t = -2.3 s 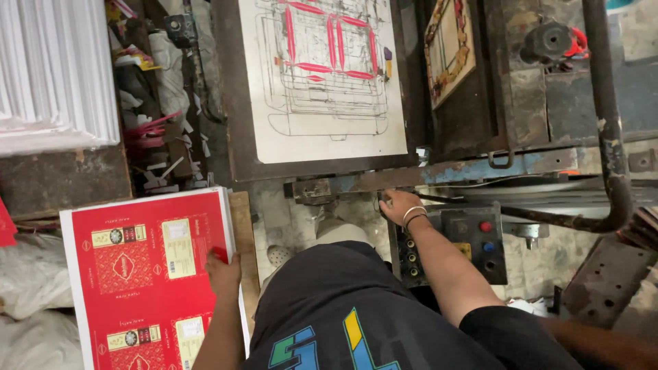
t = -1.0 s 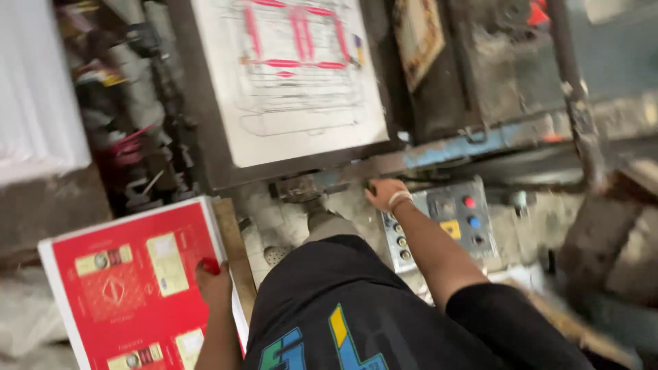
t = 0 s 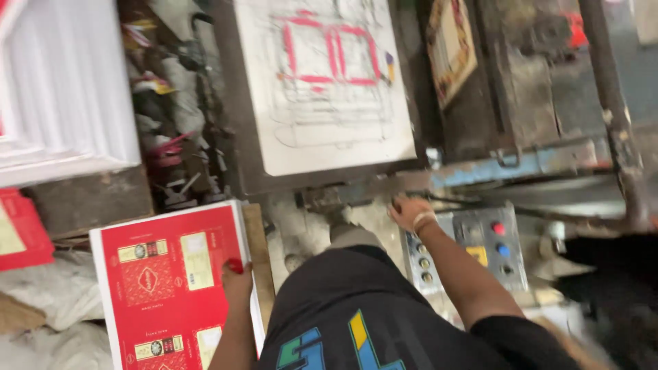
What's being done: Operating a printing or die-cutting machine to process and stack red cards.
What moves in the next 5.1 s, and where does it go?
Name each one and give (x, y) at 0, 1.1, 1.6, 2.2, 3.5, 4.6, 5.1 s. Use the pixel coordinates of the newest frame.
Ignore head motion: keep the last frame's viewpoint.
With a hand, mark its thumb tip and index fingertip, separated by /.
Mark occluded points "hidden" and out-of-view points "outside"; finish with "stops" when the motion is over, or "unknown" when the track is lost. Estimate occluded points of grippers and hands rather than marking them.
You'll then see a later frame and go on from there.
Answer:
flat metal blade: (243, 247) hidden (314, 215) (301, 216) (294, 214) (275, 231) (270, 233)
left hand: (249, 262)/(229, 260) (257, 252)/(239, 257) (311, 216)/(294, 226) (307, 223)/(293, 233) (307, 221)/(295, 231) (275, 241)/(263, 243) (276, 243)/(264, 247)
right hand: (389, 209)/(398, 211) (386, 211)/(391, 209) (385, 209)/(393, 216) (388, 208)/(394, 212) (388, 210)/(395, 212) (398, 209)/(403, 210) (538, 143)/(560, 111)

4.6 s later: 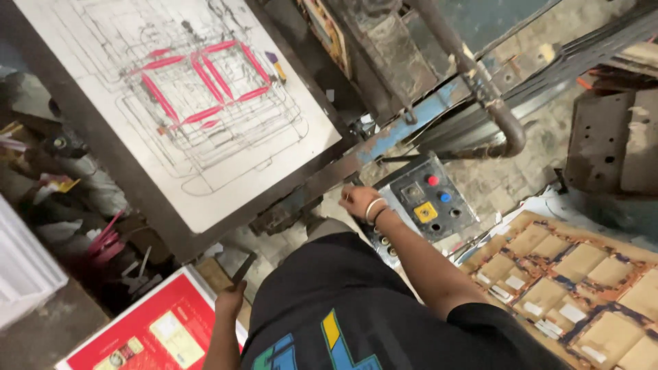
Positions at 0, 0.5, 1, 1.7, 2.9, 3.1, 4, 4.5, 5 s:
left hand: (246, 280)/(238, 286) (247, 282)/(240, 290) (243, 299)/(238, 309) (251, 298)/(247, 310) (255, 291)/(253, 301) (253, 283)/(251, 294) (255, 282)/(255, 293) (256, 276)/(251, 290) unknown
right hand: (339, 202)/(345, 200) (407, 108)/(417, 64) (307, 20)/outside outside outside outside outside (189, 146)/(162, 119) (331, 215)/(342, 202)

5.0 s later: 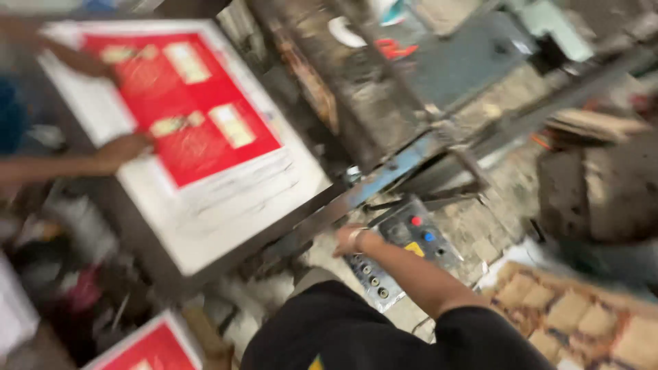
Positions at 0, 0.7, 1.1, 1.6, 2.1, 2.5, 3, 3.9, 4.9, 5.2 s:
right hand: (333, 254)/(343, 243) (335, 241)/(340, 236) (337, 239)/(342, 235) (339, 240)/(343, 236) (336, 244)/(341, 242) (334, 245)/(340, 244) (334, 246)/(340, 245) (334, 245)/(339, 245) (318, 239)/(321, 241) (221, 182)/(212, 157)

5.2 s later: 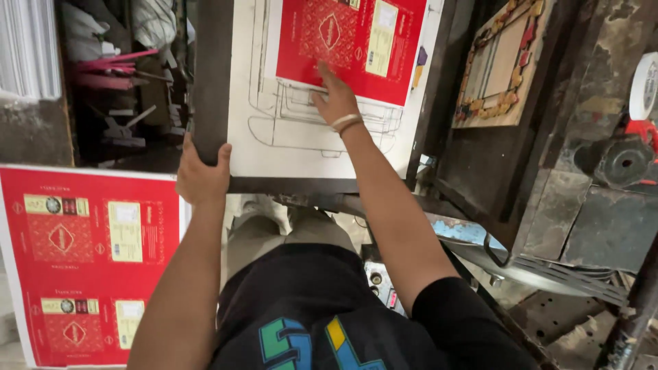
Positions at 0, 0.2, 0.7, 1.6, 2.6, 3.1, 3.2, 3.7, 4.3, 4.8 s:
left hand: (231, 145)/(186, 133) (230, 144)/(185, 132) (229, 146)/(184, 134) (234, 244)/(232, 229) (189, 261)/(178, 266) unknown
right hand: (311, 98)/(323, 63) (303, 90)/(320, 53) (372, 155)/(384, 143) (358, 252)/(375, 248) (364, 251)/(379, 245) (362, 255)/(380, 242) (361, 254)/(381, 241) (362, 241)/(377, 236) (608, 164)/outside (657, 172)/outside

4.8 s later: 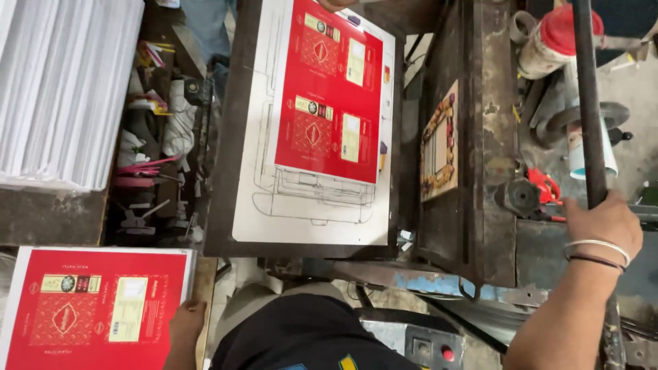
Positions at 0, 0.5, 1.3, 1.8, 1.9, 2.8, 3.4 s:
left hand: (206, 300)/(191, 299) (223, 226)/(199, 210) (219, 217)/(199, 207) (222, 215)/(196, 212) (220, 212)/(194, 213) (212, 215)/(196, 209) (214, 216)/(197, 212)
right hand: (565, 202)/(602, 207) (558, 200)/(582, 199) (580, 188)/(601, 198) (571, 189)/(595, 201) (569, 187)/(592, 199) (577, 190)/(585, 206) (582, 189)/(587, 201)

